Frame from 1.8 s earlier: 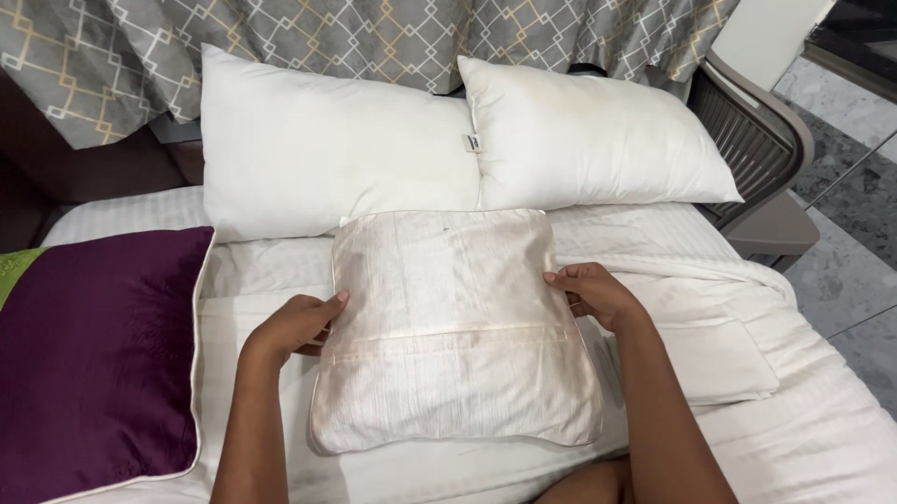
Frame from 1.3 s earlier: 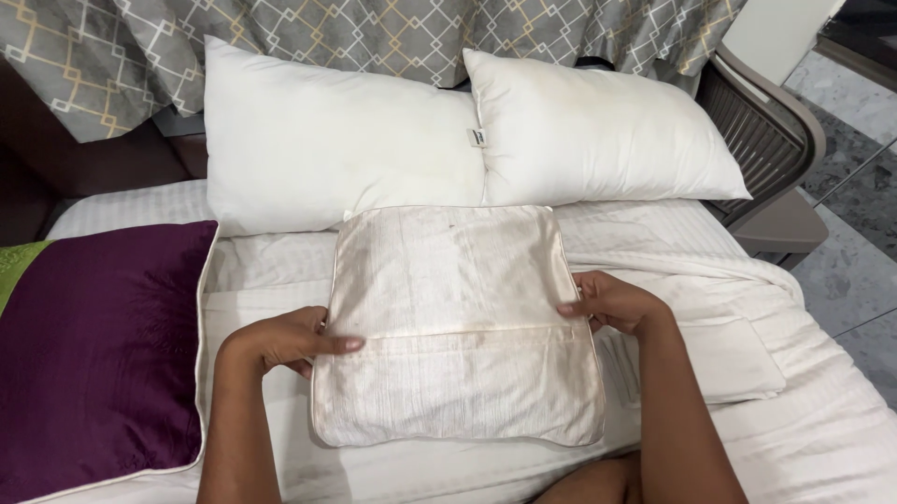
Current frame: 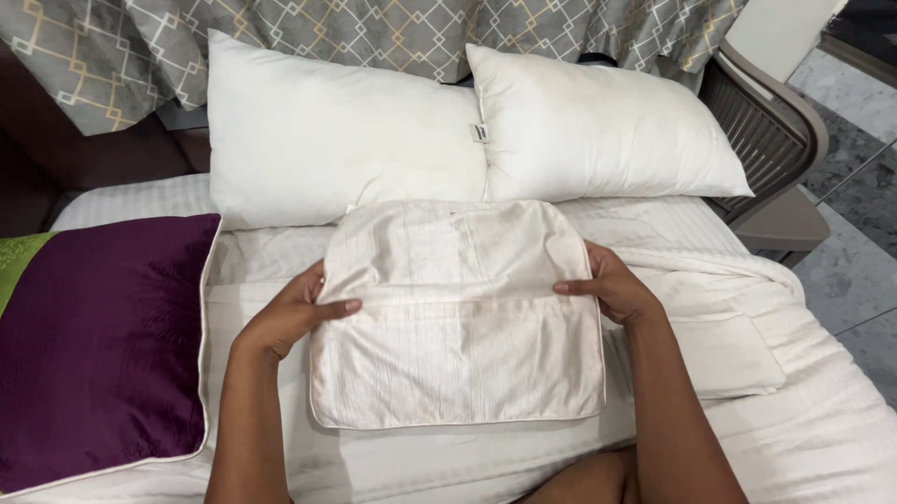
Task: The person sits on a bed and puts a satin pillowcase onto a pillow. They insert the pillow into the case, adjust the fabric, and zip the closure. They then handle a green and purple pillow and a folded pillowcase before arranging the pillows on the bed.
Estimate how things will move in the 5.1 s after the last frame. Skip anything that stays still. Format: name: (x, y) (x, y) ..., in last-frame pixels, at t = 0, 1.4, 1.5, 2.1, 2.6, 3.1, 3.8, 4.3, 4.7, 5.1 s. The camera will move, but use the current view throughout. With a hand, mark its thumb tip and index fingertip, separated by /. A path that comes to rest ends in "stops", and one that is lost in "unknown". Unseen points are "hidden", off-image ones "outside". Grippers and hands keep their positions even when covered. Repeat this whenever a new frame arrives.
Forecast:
cream satin pillowcase: (457, 311) (449, 311) (451, 307) (460, 303) (455, 299) (443, 304) (416, 322) (409, 340) (402, 352) (366, 362)
pink and white pillow: hidden hidden hidden hidden hidden hidden (561, 297) (646, 285) (639, 256) (481, 284)
left hand: (364, 309)/(347, 263) (342, 250)/(328, 225) (351, 250)/(344, 222) (352, 286)/(344, 329) (331, 303)/(335, 320) (319, 312)/(322, 315) (276, 329)/(270, 334) (281, 340)/(270, 342) (287, 325)/(271, 325) (315, 314)/(314, 315)
right hand: (556, 292)/(549, 249) (558, 247)/(558, 236) (554, 246)/(553, 254) (562, 291)/(548, 298) (545, 297)/(533, 299) (536, 291)/(526, 292) (603, 296)/(608, 280) (724, 297)/(738, 276) (730, 281)/(721, 266) (563, 280)/(566, 263)

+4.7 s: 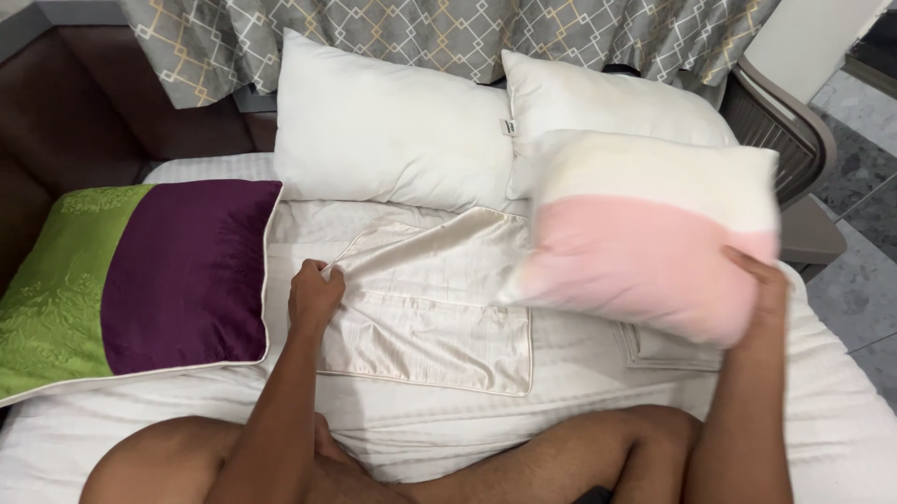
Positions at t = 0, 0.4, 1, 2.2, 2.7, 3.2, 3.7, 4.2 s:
cream satin pillowcase: (432, 304) (399, 312) (393, 302) (426, 305) (437, 311) (434, 314) (428, 321) (427, 320)
pink and white pillow: (649, 231) (506, 245) (501, 245) (531, 207) (503, 202) (483, 208) (476, 219) (473, 205)
left hand: (337, 268)/(323, 270) (360, 265)/(357, 267) (346, 195)/(343, 203) (398, 304)/(401, 291) (412, 297)/(404, 296) (401, 309)/(405, 295) (424, 311)/(409, 305) (410, 302)/(416, 284)
right hand: (728, 252)/(723, 242) (579, 244)/(583, 232) (570, 242)/(571, 231) (587, 221)/(594, 215) (563, 216)/(569, 206) (541, 215)/(546, 199) (543, 257)/(538, 243) (547, 244)/(542, 235)

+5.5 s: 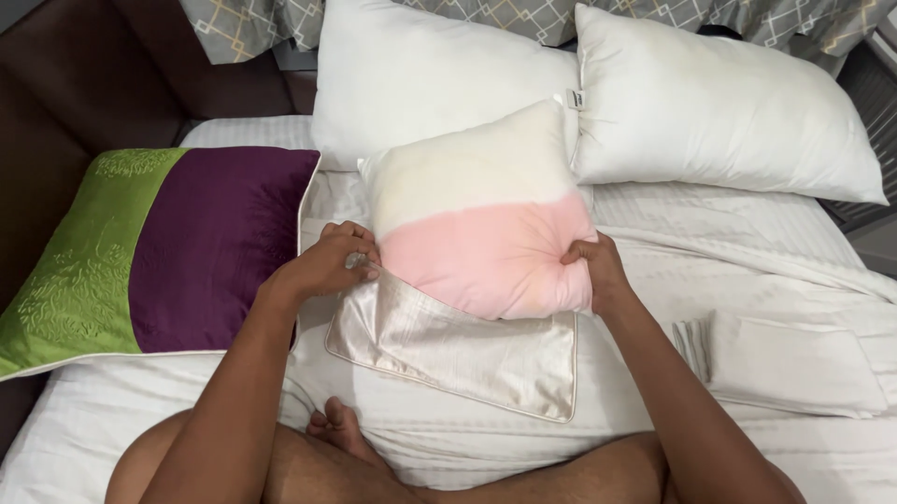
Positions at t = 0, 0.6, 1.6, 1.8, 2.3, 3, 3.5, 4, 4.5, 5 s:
cream satin pillowcase: (451, 336) (448, 335) (465, 344) (468, 353) (452, 340) (441, 337) (442, 339) (432, 347) stops
pink and white pillow: (479, 214) (467, 220) (472, 221) (470, 222) (463, 220) (463, 217) (460, 213) (458, 234) stops
left hand: (372, 281)/(376, 269) (377, 281)/(379, 267) (425, 291)/(431, 282) (438, 324)/(444, 315) (473, 334)/(479, 338) (501, 331)/(510, 325) (496, 329)/(511, 328) (512, 329)/(516, 324) (522, 328)/(515, 326) (535, 336)/(518, 340)
right hand: (568, 260)/(558, 242) (555, 266)/(543, 251) (539, 282)/(529, 274) (534, 279)/(523, 267) (529, 271)/(527, 279) (566, 276)/(541, 276) (524, 298)/(527, 293) (532, 332)/(516, 292) (541, 301)/(563, 312) (532, 311)/(557, 325)

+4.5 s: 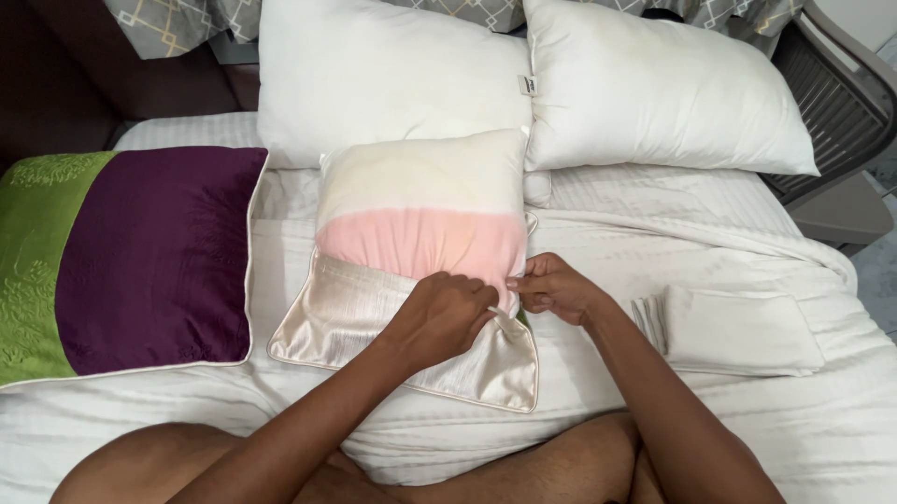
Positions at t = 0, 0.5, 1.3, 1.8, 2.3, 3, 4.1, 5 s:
cream satin pillowcase: (399, 336) (396, 337) (398, 325) (395, 323) (432, 311) (426, 319) (386, 324) (360, 260)
pink and white pillow: (423, 220) (421, 223) (417, 224) (422, 225) (429, 219) (427, 227) (479, 242) (467, 254)
left hand: (490, 311)/(483, 309) (503, 318)/(487, 323) (492, 283)/(472, 284) (489, 291)/(480, 287) (407, 211)/(411, 197) (354, 216)/(348, 239) (351, 243)/(345, 288) (351, 240)/(350, 274)
right hand: (509, 282)/(531, 292) (502, 293)/(526, 305) (506, 302)/(534, 310) (486, 323)/(481, 302) (529, 286)/(514, 271) (513, 231)/(504, 247) (549, 216)/(515, 221) (573, 228)/(521, 247)

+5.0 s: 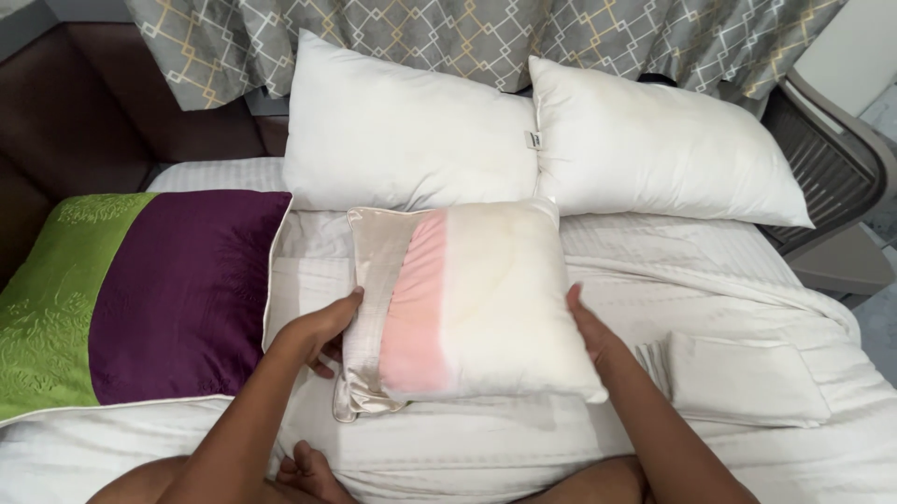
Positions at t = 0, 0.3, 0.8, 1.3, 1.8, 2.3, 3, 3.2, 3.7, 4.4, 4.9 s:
cream satin pillowcase: (371, 305) (364, 268) (371, 276) (364, 278) (362, 271) (361, 269) (359, 270) (354, 273) (351, 276) (364, 271) (372, 262)
pink and white pillow: (474, 301) (464, 276) (463, 284) (461, 298) (456, 284) (456, 288) (460, 277) (457, 273) (454, 277) (456, 281) (452, 296)
left hand: (364, 285)/(360, 318) (361, 255)/(361, 264) (359, 300)/(330, 316) (379, 330)/(351, 346) (364, 324)/(347, 321) (363, 314)/(357, 330) (374, 316)/(362, 331) (378, 310)/(358, 333) (381, 320)/(372, 331) (388, 304)/(365, 299) (393, 319)/(388, 295)
right hand: (575, 278)/(526, 295) (533, 301)/(522, 313) (518, 293)/(523, 309) (419, 391)/(396, 319) (436, 319)/(411, 279) (400, 346)/(379, 307) (396, 305)/(382, 289) (392, 283)/(384, 263) (375, 286)/(376, 272) (409, 351)/(390, 337) (539, 286)/(530, 290)

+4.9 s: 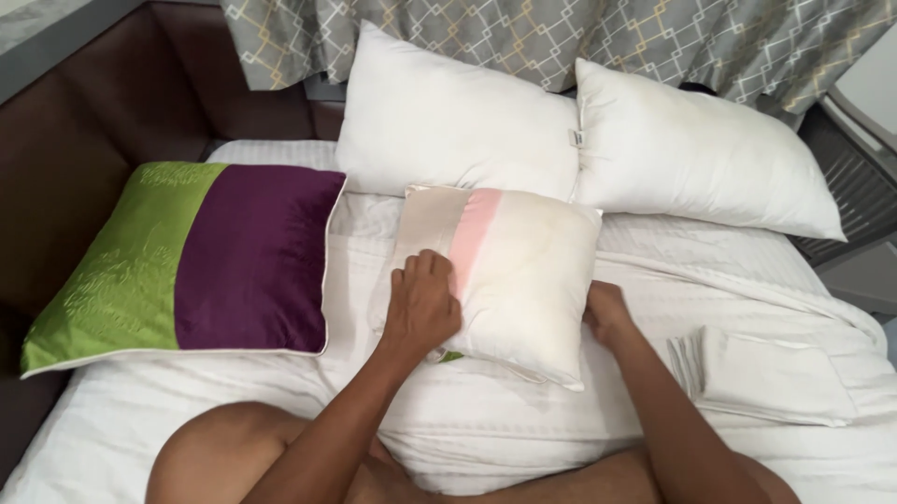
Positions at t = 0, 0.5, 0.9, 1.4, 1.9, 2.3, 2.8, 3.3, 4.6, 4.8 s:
cream satin pillowcase: (425, 245) (409, 248) (397, 267) (390, 266) (386, 266) (391, 281) (401, 274) (412, 270) (433, 260) (441, 250)
pink and white pillow: (505, 280) (501, 268) (498, 275) (487, 282) (475, 302) (471, 299) (485, 317) (507, 308) (514, 306) (517, 303)
left hand: (448, 297)/(444, 274) (469, 284)/(447, 252) (534, 278)/(514, 233) (591, 277)/(597, 202) (590, 309)/(579, 274) (551, 271)/(549, 252) (598, 303)/(600, 278) (356, 298)/(340, 294) (447, 272)/(416, 260) (443, 274)/(430, 269)
right hand: (578, 284)/(569, 287) (558, 269)/(538, 264) (553, 271)/(541, 273) (571, 272)/(558, 267) (582, 267)/(564, 261) (598, 286)/(613, 291) (603, 283)/(599, 294) (421, 361)/(434, 302) (461, 358)/(441, 294) (462, 362)/(441, 305)

